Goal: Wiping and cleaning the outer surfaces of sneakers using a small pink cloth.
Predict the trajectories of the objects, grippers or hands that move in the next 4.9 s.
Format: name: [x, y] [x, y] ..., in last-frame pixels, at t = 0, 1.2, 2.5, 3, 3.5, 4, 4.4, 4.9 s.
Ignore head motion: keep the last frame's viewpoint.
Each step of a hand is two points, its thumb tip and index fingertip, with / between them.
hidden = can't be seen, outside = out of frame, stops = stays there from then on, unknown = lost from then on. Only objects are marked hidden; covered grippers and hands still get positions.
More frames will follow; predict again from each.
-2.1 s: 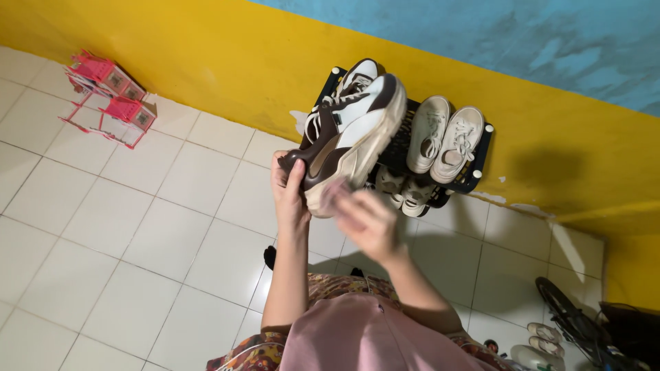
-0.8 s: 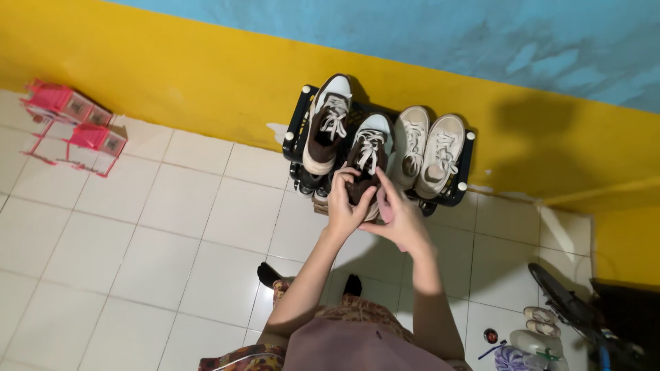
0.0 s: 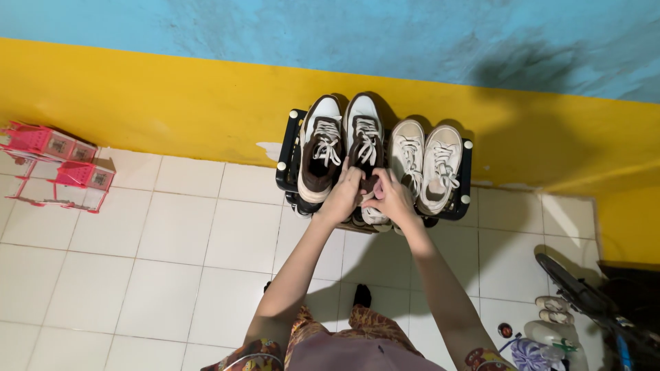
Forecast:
brown and white sneaker: [364, 142] [357, 160] [362, 150] stops
cream canvas sneaker: [406, 160] [406, 160] [406, 160] [403, 155] [396, 166] [383, 197] [389, 218] [348, 264]
small pink cloth: [379, 191] [364, 206] [427, 231] [450, 248] [453, 253] [442, 233] [399, 240] [398, 237]
left hand: [366, 194]/[363, 180] [319, 206]/[304, 173] [367, 216]/[368, 195] [406, 205]/[401, 185] [392, 187]/[386, 185] [359, 206]/[356, 205] [364, 222]/[359, 236] [313, 273]/[305, 290]
right hand: [364, 207]/[372, 172] [351, 203]/[360, 190] [442, 211]/[425, 217] [468, 229]/[452, 235] [468, 233]/[453, 240] [454, 218]/[445, 219] [390, 248]/[392, 237] [389, 241]/[397, 228]

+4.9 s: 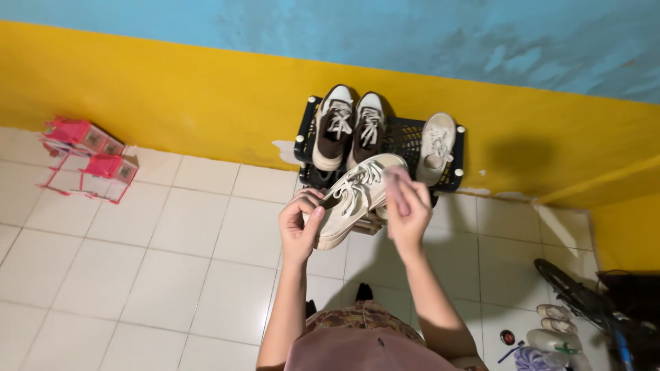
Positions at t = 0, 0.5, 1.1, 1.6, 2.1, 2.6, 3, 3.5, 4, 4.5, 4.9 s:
cream canvas sneaker: [353, 199] [301, 227] [289, 240] [327, 231] [372, 198] [370, 177] [371, 177] [380, 177] [387, 195] [366, 197] [349, 196]
small pink cloth: [397, 188] [364, 209] [364, 221] [392, 215] [417, 172] [434, 175] [391, 190] [408, 183] [428, 179] [425, 204] [389, 200]
left hand: [322, 205]/[314, 222] [275, 238]/[270, 254] [260, 248]/[256, 262] [308, 243]/[287, 255] [350, 208]/[329, 227] [350, 199]/[334, 221] [376, 219]/[369, 225] [369, 226]/[363, 214] [347, 200]/[358, 182] [354, 224]/[332, 159] [357, 228]/[319, 159]
right hand: [389, 192]/[396, 179] [358, 211]/[365, 196] [358, 220]/[364, 209] [385, 218]/[390, 210] [413, 179]/[410, 165] [441, 180]/[429, 169] [373, 198]/[394, 168] [385, 189]/[401, 160] [413, 199]/[421, 167] [413, 207]/[418, 178] [385, 205]/[387, 185]

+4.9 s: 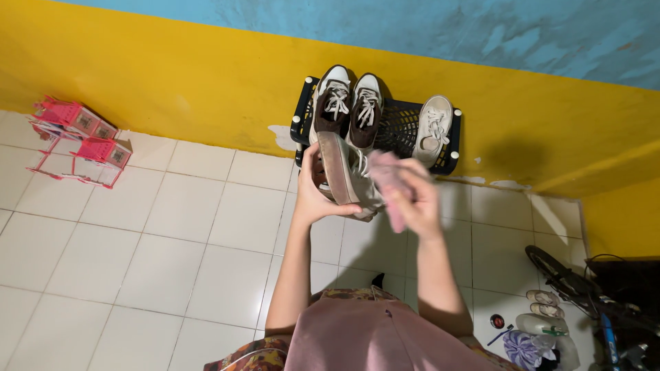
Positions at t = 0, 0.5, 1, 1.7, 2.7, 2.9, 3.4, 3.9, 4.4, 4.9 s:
cream canvas sneaker: [349, 177] [326, 175] [309, 163] [334, 185] [330, 178] [323, 174] [322, 176] [330, 179] [334, 180] [336, 179]
small pink cloth: [389, 183] [386, 182] [416, 179] [387, 200] [360, 187] [398, 171] [393, 170] [349, 188] [351, 190] [358, 190]
left hand: [356, 211]/[319, 140] [342, 207]/[281, 151] [314, 179]/[276, 153] [288, 165]/[316, 165] [330, 179]/[292, 179] [318, 178]/[285, 179] [324, 182]/[291, 178] [333, 180]/[286, 186] [323, 175]/[299, 187] [332, 170]/[299, 186]
right hand: [385, 189]/[387, 169] [382, 194]/[383, 178] [415, 181]/[420, 168] [381, 210]/[382, 196] [366, 198]/[361, 183] [398, 175]/[399, 162] [388, 174]/[391, 158] [357, 197]/[349, 186] [360, 198]/[350, 191] [368, 194]/[356, 191]

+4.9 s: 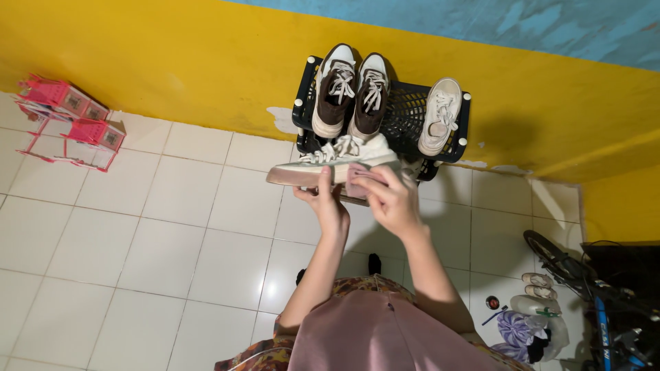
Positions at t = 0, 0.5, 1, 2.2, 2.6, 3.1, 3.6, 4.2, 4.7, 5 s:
cream canvas sneaker: [334, 168] [339, 169] [349, 168] [355, 181] [361, 182] [368, 183] [381, 201] [354, 170] [360, 191] [356, 195]
small pink cloth: [358, 180] [357, 178] [362, 185] [364, 190] [380, 188] [398, 181] [411, 184] [376, 182] [388, 178] [399, 164]
left hand: [330, 160]/[296, 175] [336, 166]/[301, 173] [352, 168]/[311, 153] [367, 207]/[330, 152] [373, 217]/[343, 152] [370, 213]/[357, 148] [367, 228]/[378, 166] [368, 204]/[327, 140] [359, 223]/[355, 153] [363, 231]/[337, 159]
right hand: [368, 184]/[356, 181] [370, 185]/[358, 178] [369, 190]/[358, 185] [372, 194]/[362, 191] [386, 190]/[378, 187] [396, 176]/[395, 168] [398, 177]/[392, 174] [383, 192]/[374, 180] [384, 177]/[384, 162] [395, 154]/[394, 146]

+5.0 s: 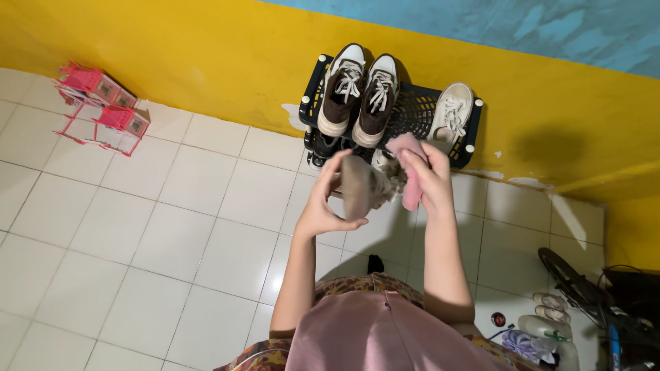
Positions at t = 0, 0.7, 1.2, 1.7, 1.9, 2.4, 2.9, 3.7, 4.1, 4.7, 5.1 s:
cream canvas sneaker: [362, 188] [355, 189] [397, 183] [396, 168] [399, 153] [416, 147] [416, 168] [381, 162] [367, 161] [362, 172] [356, 173]
small pink cloth: [408, 163] [404, 182] [458, 163] [461, 156] [464, 161] [397, 181] [448, 155] [392, 168] [377, 173] [416, 132] [422, 131]
left hand: [366, 224]/[346, 151] [357, 231]/[333, 145] [312, 221]/[352, 160] [349, 205]/[342, 147] [353, 197]/[346, 141] [380, 203]/[363, 138] [377, 225]/[365, 148] [342, 224]/[324, 153] [329, 221]/[309, 160] [324, 234]/[310, 166] [305, 233]/[298, 164]
right hand: [405, 152]/[404, 145] [389, 185]/[390, 171] [449, 160]/[455, 158] [450, 167]/[462, 143] [456, 168]/[465, 151] [400, 186]/[394, 176] [448, 160]/[453, 148] [384, 171]/[388, 159] [371, 175]/[372, 159] [412, 136]/[421, 124] [423, 117]/[420, 123]

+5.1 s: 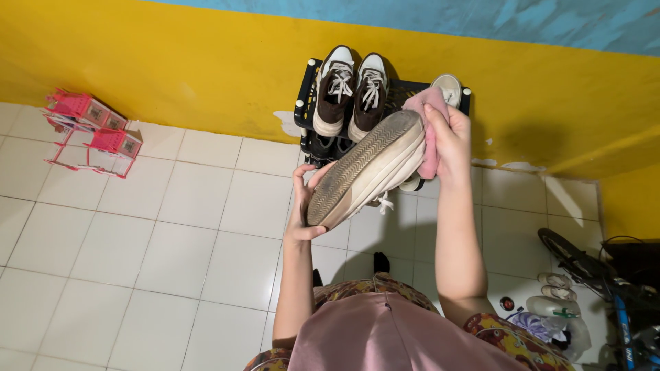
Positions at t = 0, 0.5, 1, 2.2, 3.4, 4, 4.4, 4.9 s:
cream canvas sneaker: [368, 170] [375, 175] [378, 167] [375, 163] [387, 158] [376, 170] [383, 169] [354, 156]
small pink cloth: [429, 124] [416, 145] [442, 117] [432, 143] [369, 212] [379, 148] [418, 114] [352, 175]
left hand: [326, 233]/[311, 166] [313, 232]/[319, 165] [322, 228]/[317, 162] [315, 217]/[321, 159] [358, 187]/[367, 189] [364, 215]/[365, 175] [368, 226]/[368, 178] [323, 166]/[356, 166]
right hand: [428, 110]/[426, 116] [418, 117]/[418, 122] [436, 123]/[440, 111] [407, 141]/[424, 120] [374, 212]/[369, 215] [383, 153]/[378, 139] [417, 102]/[414, 98] [357, 185]/[349, 179]

